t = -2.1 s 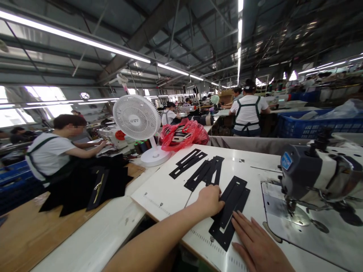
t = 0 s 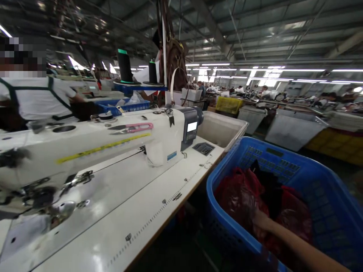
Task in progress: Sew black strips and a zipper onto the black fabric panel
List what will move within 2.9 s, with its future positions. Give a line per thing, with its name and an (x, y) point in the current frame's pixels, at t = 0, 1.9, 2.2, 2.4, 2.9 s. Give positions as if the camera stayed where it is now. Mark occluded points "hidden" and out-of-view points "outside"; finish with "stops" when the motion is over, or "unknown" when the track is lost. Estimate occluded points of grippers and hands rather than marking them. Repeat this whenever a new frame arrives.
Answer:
black fabric panel with zipper: hidden (287, 145) (204, 176) (136, 201) (134, 208)

